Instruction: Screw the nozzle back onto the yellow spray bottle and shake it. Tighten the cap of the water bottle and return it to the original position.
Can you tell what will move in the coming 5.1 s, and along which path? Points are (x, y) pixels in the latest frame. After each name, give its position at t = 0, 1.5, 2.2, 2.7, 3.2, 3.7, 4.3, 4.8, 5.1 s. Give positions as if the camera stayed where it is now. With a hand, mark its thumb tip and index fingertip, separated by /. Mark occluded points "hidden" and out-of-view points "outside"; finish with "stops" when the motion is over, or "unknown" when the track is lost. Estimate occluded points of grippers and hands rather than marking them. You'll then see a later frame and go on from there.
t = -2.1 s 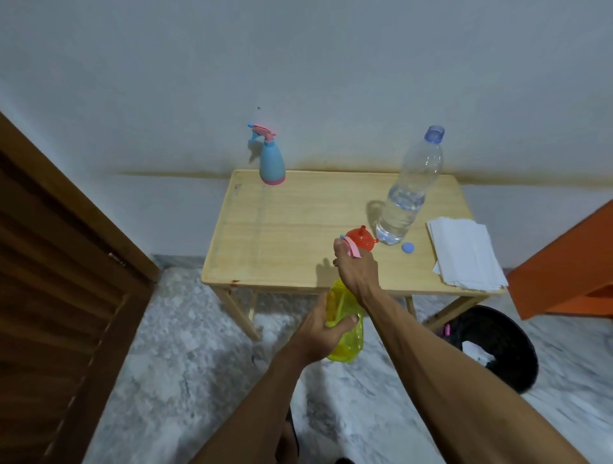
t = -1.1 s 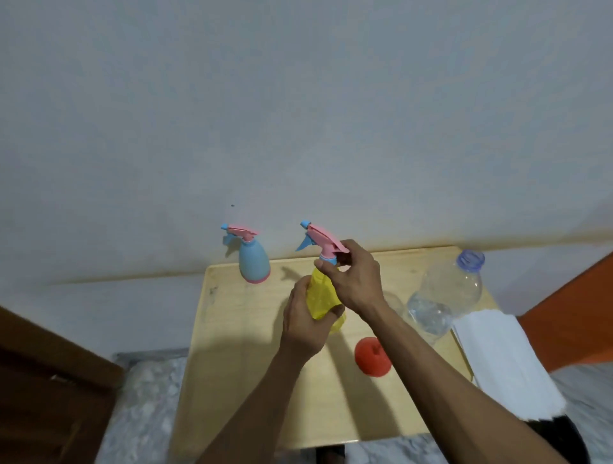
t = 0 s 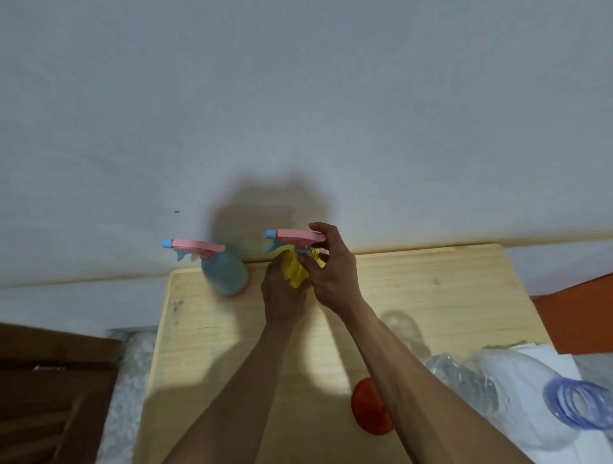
clear plastic water bottle: (508, 394) (488, 396) (488, 395) (484, 394) (483, 398) (478, 395) (488, 405) (481, 400) (467, 388)
blue bottle cap: hidden (460, 418) outside outside outside outside outside outside outside
left hand: (311, 276)/(292, 257) (609, 460)/(508, 359) outside/(514, 366) (606, 456)/(521, 373) (589, 456)/(529, 379) (575, 444)/(530, 374) (605, 458)/(554, 383) (586, 451)/(551, 385) (559, 439)/(530, 372)
right hand: (302, 256)/(311, 228) (451, 421)/(451, 416) outside (592, 428)/(561, 368) (605, 448)/(581, 387) (580, 428)/(552, 363) (580, 426)/(588, 387) (581, 418)/(560, 379) (572, 415)/(562, 380)

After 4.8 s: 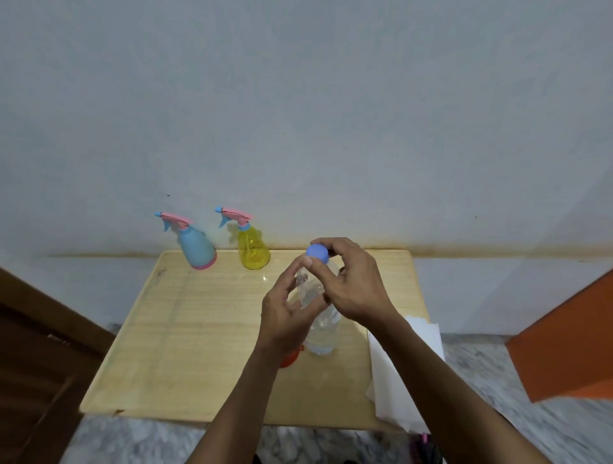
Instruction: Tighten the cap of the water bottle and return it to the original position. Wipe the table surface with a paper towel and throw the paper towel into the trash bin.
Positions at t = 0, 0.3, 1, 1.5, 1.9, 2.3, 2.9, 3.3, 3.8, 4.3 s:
clear plastic water bottle: (320, 306) (319, 305) (316, 301) (345, 272) (374, 216) stops
blue bottle cap: (317, 253) (317, 252) (319, 255) (363, 216) (393, 165) (395, 164) (386, 164) stops
red funnel: (290, 357) (290, 357) (282, 345) (294, 295) (331, 250) (336, 257) (331, 261) stops
left hand: (329, 293)/(309, 252) (328, 297)/(311, 255) (286, 345)/(279, 336) (293, 291)/(288, 286) (330, 242)/(325, 239) (340, 245)/(333, 244) (337, 255)/(329, 246) (335, 257)/(321, 246) (330, 363)/(319, 340) (333, 391)/(318, 373)
right hand: (308, 257)/(312, 248) (307, 257)/(311, 247) (306, 259)/(321, 254) (353, 217)/(355, 218) (384, 166)/(388, 168) (388, 165)/(391, 165) (375, 168)/(385, 164) (379, 183)/(407, 171) (413, 354)/(422, 345) (403, 374)/(410, 364)

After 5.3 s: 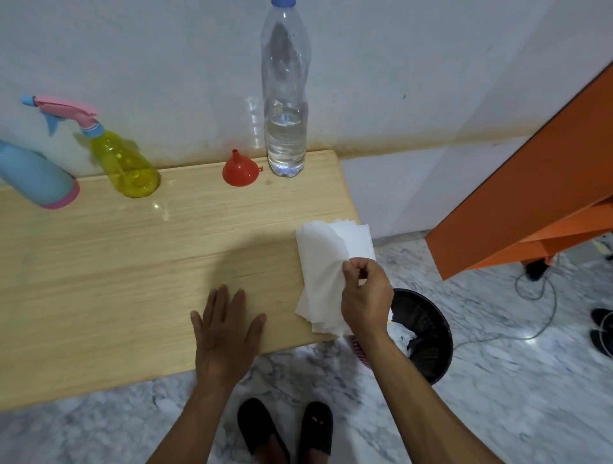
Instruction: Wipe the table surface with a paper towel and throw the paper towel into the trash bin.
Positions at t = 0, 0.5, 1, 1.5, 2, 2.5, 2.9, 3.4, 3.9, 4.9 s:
white paper towel: (335, 268) (330, 260) (292, 241) (184, 226) (181, 218) (141, 213) (89, 219) (11, 256) (34, 273) (190, 256)
left hand: (259, 317)/(240, 294) (258, 317)/(240, 296) (239, 320)/(222, 294) (76, 311)/(77, 302) (53, 310)/(46, 292) (21, 314)/(19, 297) outside outside outside (16, 346)/(7, 328)
right hand: (351, 262)/(348, 264) (332, 242)/(354, 223) (280, 250)/(301, 228) (178, 220)/(202, 206) (166, 229)/(203, 216) (135, 228)/(157, 218) (67, 242)/(89, 230) outside/(21, 259) (42, 291)/(63, 272) (188, 281)/(203, 260)

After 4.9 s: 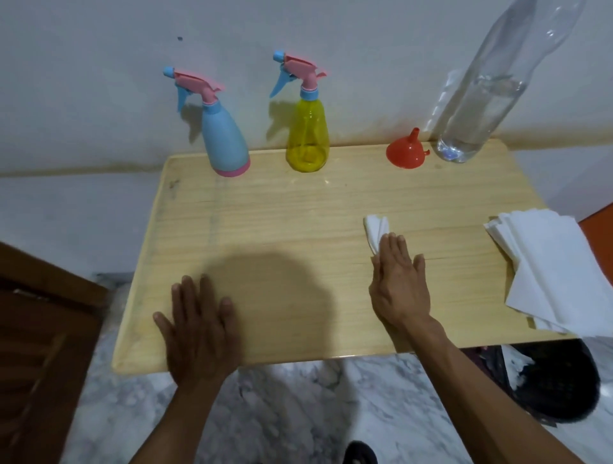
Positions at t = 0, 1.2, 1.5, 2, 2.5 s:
white paper towel: (376, 232) (408, 277) (361, 325) outside outside
left hand: (222, 303)/(201, 286) (278, 323)/(252, 294) (345, 352)/(312, 311) (488, 429)/(432, 356) outside
right hand: (382, 257)/(387, 238) (434, 301)/(438, 277) (395, 386)/(381, 342) outside outside

